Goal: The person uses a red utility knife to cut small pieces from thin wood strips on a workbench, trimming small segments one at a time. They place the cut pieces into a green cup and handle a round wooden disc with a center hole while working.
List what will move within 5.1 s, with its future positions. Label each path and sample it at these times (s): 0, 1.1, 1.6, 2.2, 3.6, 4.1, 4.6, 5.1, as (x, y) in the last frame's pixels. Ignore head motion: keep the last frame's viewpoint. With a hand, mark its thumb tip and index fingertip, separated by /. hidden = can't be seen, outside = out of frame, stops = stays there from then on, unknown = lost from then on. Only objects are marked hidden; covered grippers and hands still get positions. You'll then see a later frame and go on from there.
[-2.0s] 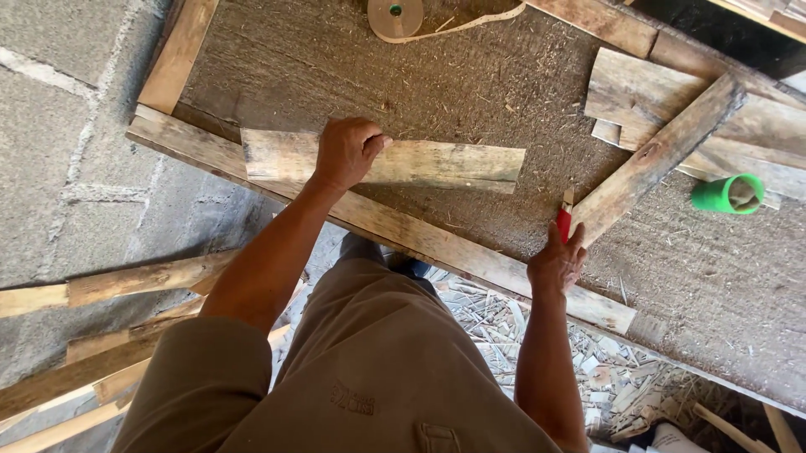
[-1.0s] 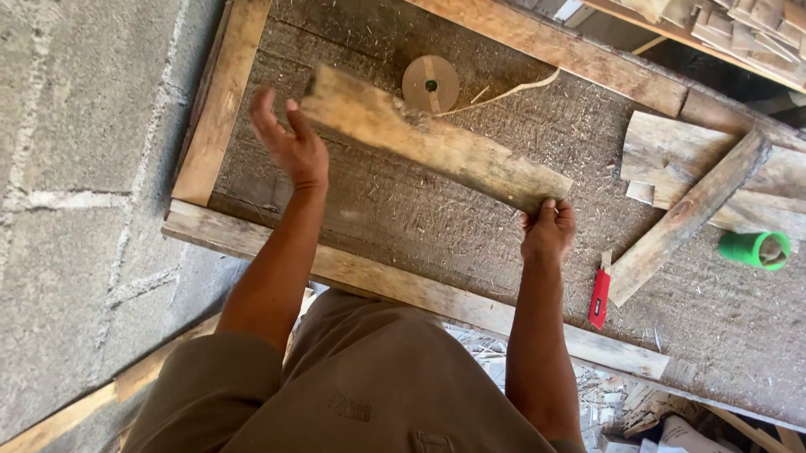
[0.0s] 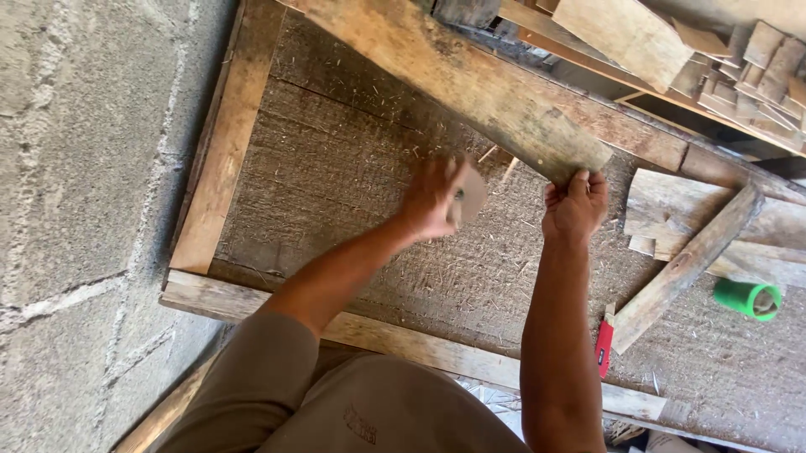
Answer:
wide thin wood strip: (453, 82) (412, 86) (409, 81) stops
brown tape roll (disc with center hole): (462, 194) (461, 274) stops
left hand: (455, 215)/(467, 152) (297, 88)/(293, 61) (295, 87)/(294, 60) (292, 88)/(293, 60) (292, 90)/(292, 64) (290, 90)/(290, 65) (291, 86)/(293, 69) (300, 74)/(291, 60)
right hand: (587, 169)/(586, 165) (529, 139)/(527, 137) (521, 141)/(532, 140) (518, 139)/(529, 140) (528, 133)/(533, 141) stops

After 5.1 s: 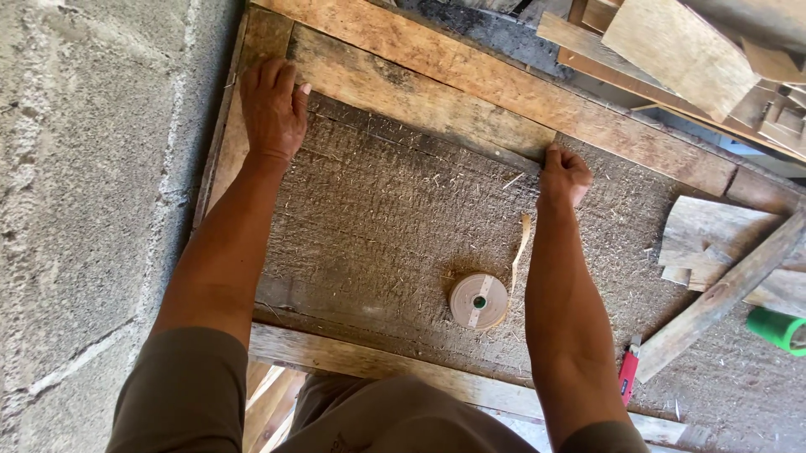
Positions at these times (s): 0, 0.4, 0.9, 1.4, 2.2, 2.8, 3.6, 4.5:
red utility knife: (628, 374) (628, 374) (628, 374) (628, 374) (628, 374) (628, 374) (628, 374) (653, 376)
left hand: (304, 85)/(294, 70) (333, 82)/(311, 41) (332, 81)/(309, 40) (331, 79)/(309, 43) (330, 81)/(312, 48) (329, 82)/(313, 50) (436, 194)/(432, 183) (542, 282)/(550, 284)
right hand: (553, 146)/(550, 156) (549, 146)/(549, 153) (546, 145)/(548, 151) (547, 145)/(551, 153) (549, 146)/(553, 154) (566, 153)/(560, 157) (569, 345)/(587, 336) (615, 364)/(633, 361)

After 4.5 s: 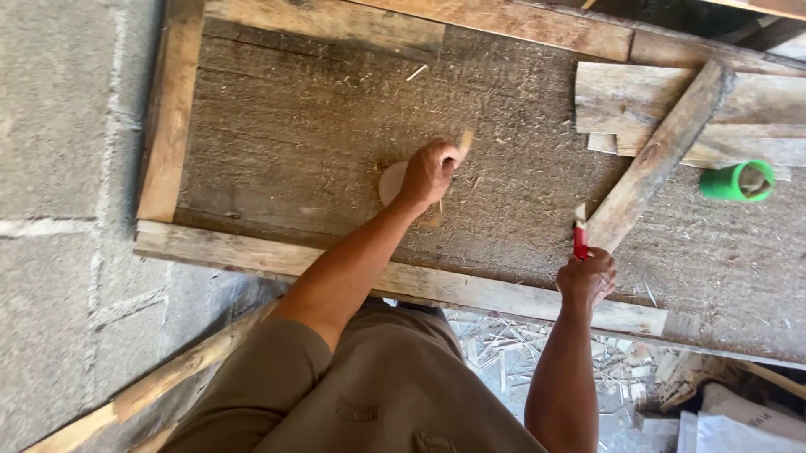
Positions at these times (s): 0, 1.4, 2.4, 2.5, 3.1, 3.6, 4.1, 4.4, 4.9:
red utility knife: (581, 238) (493, 248) (502, 243) (515, 247) (550, 257) (534, 259) (519, 248) stops
left hand: (450, 157)/(457, 158) (456, 213)/(469, 197) (470, 217)/(487, 203) (475, 221)/(490, 202) (486, 207)/(488, 203) (470, 211)/(480, 198) (470, 214)/(483, 198) (470, 213)/(479, 202) (478, 210)/(487, 204)
right hand: (571, 259)/(590, 254) (502, 250)/(496, 233) (504, 251)/(502, 240) (515, 255)/(514, 242) (544, 267)/(546, 253) (525, 262)/(521, 244) (514, 253)/(509, 234) stops

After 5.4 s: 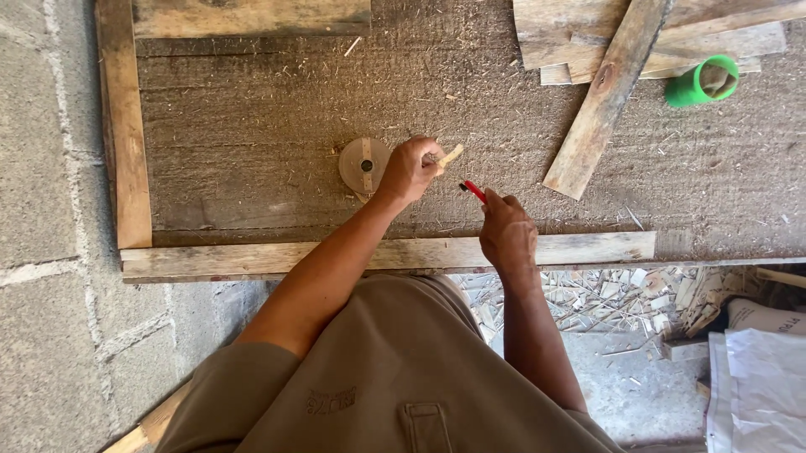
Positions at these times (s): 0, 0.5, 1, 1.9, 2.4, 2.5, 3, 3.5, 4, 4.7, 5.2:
red utility knife: (475, 190) (482, 192) (467, 190) (475, 188) (487, 194) (485, 193) (467, 193) (451, 187) (451, 187) (459, 187) (482, 199)
left hand: (439, 166)/(443, 161) (437, 164)/(439, 161) (438, 170)/(445, 157) (445, 170)/(445, 157) (433, 165)/(437, 153) (433, 165)/(435, 151) (426, 167)/(436, 153) (421, 167)/(429, 157) (423, 169)/(434, 156) (425, 154)/(431, 127) (322, 102)/(307, 87)
right hand: (487, 205)/(487, 193) (496, 206)/(493, 195) (481, 202)/(477, 185) (490, 204)/(487, 190) (500, 209)/(499, 195) (499, 210)/(496, 193) (482, 206)/(477, 190) (466, 201)/(462, 185) (465, 199)/(460, 183) (472, 202)/(471, 190) (492, 213)/(492, 200)

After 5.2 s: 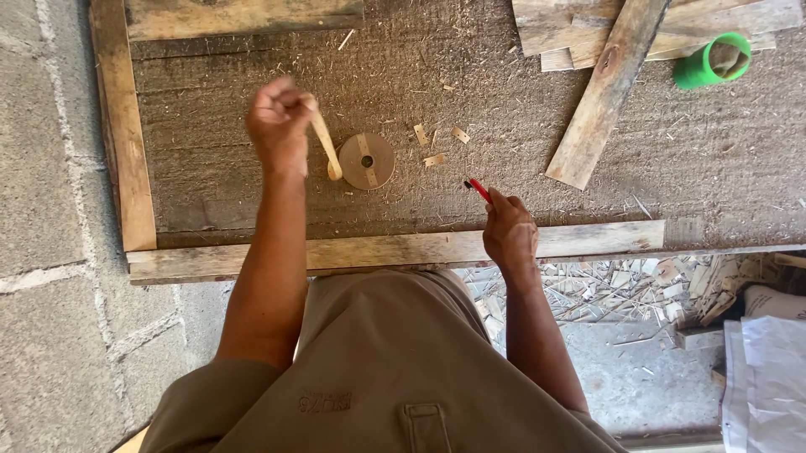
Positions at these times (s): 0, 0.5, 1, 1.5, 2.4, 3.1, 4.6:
red utility knife: (480, 190) (496, 181) (500, 182) (469, 186) (459, 183) (468, 186) (446, 180)
left hand: (311, 96)/(294, 81) (417, 81)/(407, 80) (435, 145)/(442, 133) (427, 161)/(435, 141) (435, 169)/(444, 156) (437, 163)/(445, 140) (418, 162)/(426, 151)
right hand: (491, 205)/(491, 190) (505, 196)/(505, 181) (513, 198)/(510, 181) (484, 198)/(479, 184) (475, 197)/(470, 181) (481, 200)/(478, 190) (461, 193)/(456, 177)

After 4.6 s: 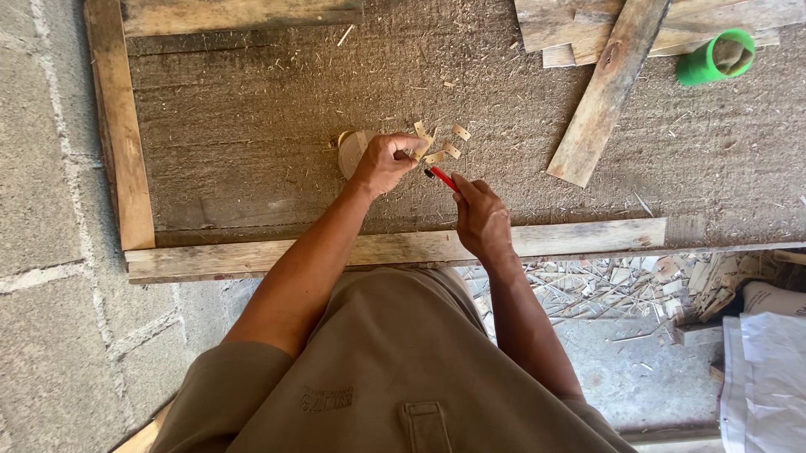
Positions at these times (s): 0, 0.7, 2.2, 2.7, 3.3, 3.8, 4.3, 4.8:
red utility knife: (445, 179) (445, 178) (511, 174) stops
green cup: (717, 59) (717, 59) (717, 59) (716, 51) (636, 3) (393, 62) (395, 70) (395, 70)
small tan tape piece: hidden (432, 153) hidden hidden hidden (330, 153) (343, 107) (382, 75)
left hand: (416, 160)/(424, 149) (421, 157)/(439, 147) (361, 197)/(364, 193) (360, 206)/(366, 200) (362, 187)/(363, 183) (325, 154)/(323, 148) (332, 108)/(325, 99) (377, 71)/(368, 57)
right hand: (459, 192)/(455, 176) (458, 194)/(454, 188) (694, 66)/outside (705, 62)/(794, 27) (636, 36)/outside (397, 84)/(404, 17) (377, 91)/(387, 31) (387, 73)/(389, 73)

